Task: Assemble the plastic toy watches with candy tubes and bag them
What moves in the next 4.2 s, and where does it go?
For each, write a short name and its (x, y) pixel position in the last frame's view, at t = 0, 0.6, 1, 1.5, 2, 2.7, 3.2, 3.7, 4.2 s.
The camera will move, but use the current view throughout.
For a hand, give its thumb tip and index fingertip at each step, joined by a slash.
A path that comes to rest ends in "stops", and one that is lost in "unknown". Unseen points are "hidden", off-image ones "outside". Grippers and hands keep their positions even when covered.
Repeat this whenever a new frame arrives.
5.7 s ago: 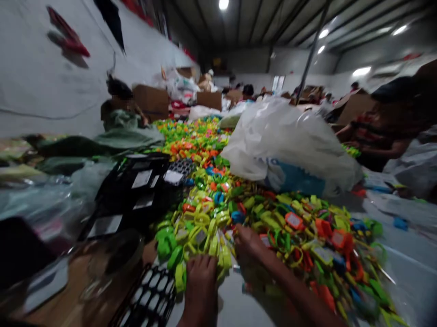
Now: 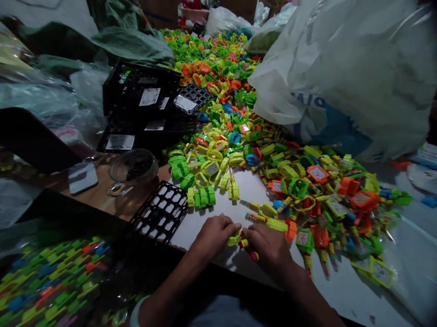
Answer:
green toy watch: (211, 195) (211, 198) (218, 197) (224, 209) (230, 214) (230, 217) (229, 239) hidden hidden
bunch of candy tubes: (249, 248) (329, 202) (226, 198) (249, 212) (247, 214) (247, 216) (242, 246) (243, 207) (243, 178)
left hand: (240, 224)/(234, 238) (212, 195)/(214, 196) (201, 198)/(204, 196) (222, 201)/(226, 204) (229, 209)/(229, 211) (229, 210)/(228, 218) (232, 225)/(226, 239) (232, 194)/(231, 186) (224, 201)/(226, 200)
right hand: (249, 239)/(244, 239) (315, 201)/(310, 185) (216, 199)/(219, 203) (240, 214)/(238, 207) (249, 215)/(237, 206) (249, 216)/(237, 208) (241, 237)/(238, 240) (302, 188)/(289, 170) (243, 179)/(241, 178)

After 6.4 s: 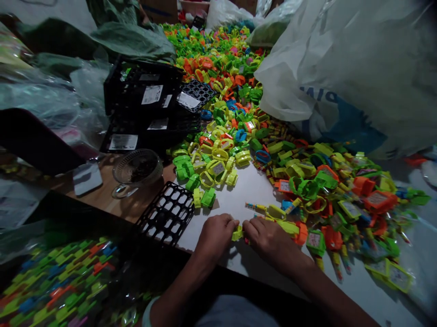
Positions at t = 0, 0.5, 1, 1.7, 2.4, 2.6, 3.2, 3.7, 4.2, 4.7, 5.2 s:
yellow toy watch: (237, 233) (241, 233) (267, 201) hidden hidden hidden hidden hidden hidden hidden hidden
green toy watch: (209, 198) (209, 198) (209, 198) (216, 200) (231, 214) (237, 215) (243, 218) (238, 225) (242, 229) hidden hidden
yellow toy watch: (198, 197) (198, 197) (198, 197) (198, 197) (198, 197) (198, 197) (198, 197) (198, 197) (198, 197) (210, 198) (240, 207)
bunch of candy tubes: (247, 239) (251, 238) (239, 220) (224, 199) (263, 213) (270, 215) (260, 218) (250, 236) (250, 236) (266, 207) (252, 210)
left hand: (236, 220)/(235, 232) (239, 222)/(237, 235) (230, 203)/(229, 206) (208, 211)/(204, 199) (228, 209)/(233, 201) (234, 209)/(238, 204) (241, 213)/(243, 211) (236, 213)/(235, 226) (239, 211)/(238, 225) (208, 202)/(206, 200) (238, 210)/(238, 210)
right hand: (252, 231)/(247, 234) (254, 231)/(253, 237) (287, 213)/(279, 202) (229, 207)/(218, 197) (250, 218)/(249, 197) (254, 214)/(249, 207) (253, 223)/(247, 211) (252, 229)/(239, 217) (255, 231)/(246, 223) (272, 203)/(259, 182) (244, 208)/(242, 205)

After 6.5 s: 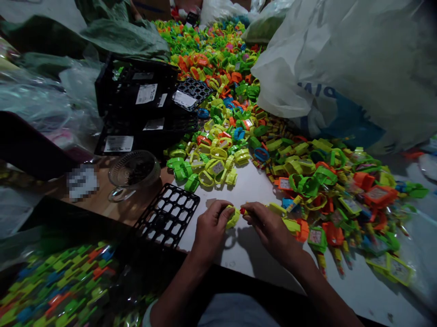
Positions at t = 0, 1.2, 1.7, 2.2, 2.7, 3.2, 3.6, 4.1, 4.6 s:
yellow toy watch: (232, 216) (258, 205) hidden hidden hidden hidden hidden hidden hidden
blue toy watch: (261, 154) (261, 154) (260, 150) (248, 171) (248, 192) (251, 195) (217, 202) (228, 202) (231, 207)
bunch of candy tubes: hidden hidden hidden hidden hidden (250, 173) (249, 182) (246, 195) (248, 206)
left hand: (232, 209)/(234, 210) (239, 202)/(241, 210) (232, 189)/(233, 180) (225, 194)/(227, 186) (229, 200)/(232, 193) (245, 206)/(247, 202) (220, 211)/(220, 211) (228, 210)/(227, 207) (230, 201)/(235, 199)
right hand: (246, 219)/(240, 213) (277, 212)/(278, 209) (260, 162)/(255, 148) (254, 177)/(250, 178) (248, 178)/(245, 180) (251, 175)/(249, 173) (229, 191)/(236, 191) (245, 197)/(241, 194) (248, 209)/(244, 206)

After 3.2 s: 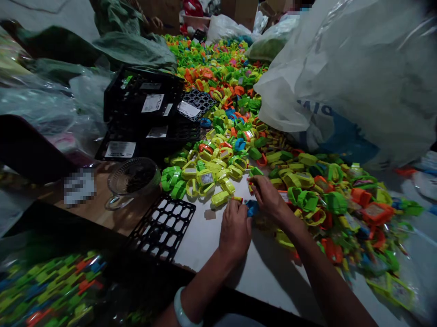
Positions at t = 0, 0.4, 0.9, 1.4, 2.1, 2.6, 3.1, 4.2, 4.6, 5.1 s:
blue toy watch: (251, 208) (217, 214) (228, 214) (230, 221) (232, 225) (233, 223) (234, 238) (262, 182) (269, 167) (269, 167)
yellow toy watch: (219, 199) (219, 199) (219, 199) (219, 199) (219, 199) (219, 199) (219, 199) (219, 199) (236, 213) (232, 223)
bunch of candy tubes: (251, 185) (250, 194) (247, 208) (248, 220) (249, 224) (250, 220) (243, 238) (265, 205) (245, 214) (245, 218)
left hand: (245, 219)/(247, 214) (220, 224)/(220, 223) (228, 223)/(227, 219) (231, 213)/(236, 211) (233, 220)/(233, 222) (233, 219)/(233, 222) (234, 224)/(231, 238) (218, 208)/(220, 202) (235, 215)/(231, 203) (228, 216)/(231, 211)
right hand: (252, 187)/(249, 184) (230, 203)/(236, 202) (246, 211)/(241, 207) (249, 223)/(244, 219) (248, 232)/(245, 232) (252, 227)/(246, 222) (243, 240)/(243, 240) (272, 207)/(264, 189) (244, 220)/(239, 215) (245, 225)/(240, 216)

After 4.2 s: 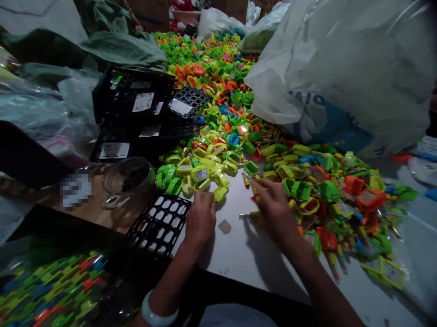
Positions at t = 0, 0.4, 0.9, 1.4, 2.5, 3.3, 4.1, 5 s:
black perforated plastic tray: (159, 225) (159, 225) (159, 225) (159, 225) (159, 225) (159, 225) (160, 226) (233, 240)
blue toy watch: (254, 177) (262, 160) (262, 160) (262, 160) (262, 160) hidden hidden hidden
yellow toy watch: (220, 193) (227, 206) (223, 216) (225, 218) hidden hidden hidden hidden
bunch of candy tubes: (257, 198) (239, 208) (238, 212) (236, 213) hidden hidden hidden hidden
left hand: (212, 203)/(215, 197) (228, 209)/(225, 198) (222, 211)/(225, 205) (226, 215)/(231, 207) (236, 215)/(235, 200) (262, 192)/(262, 173) (153, 235)/(133, 233) (217, 249)/(216, 233)
right hand: (264, 199)/(255, 182) (238, 214)/(233, 209) (238, 218)/(234, 210) (240, 217)/(232, 211) (265, 211)/(265, 192) (271, 189)/(268, 175) (283, 192)/(277, 181) (284, 175)/(287, 177)

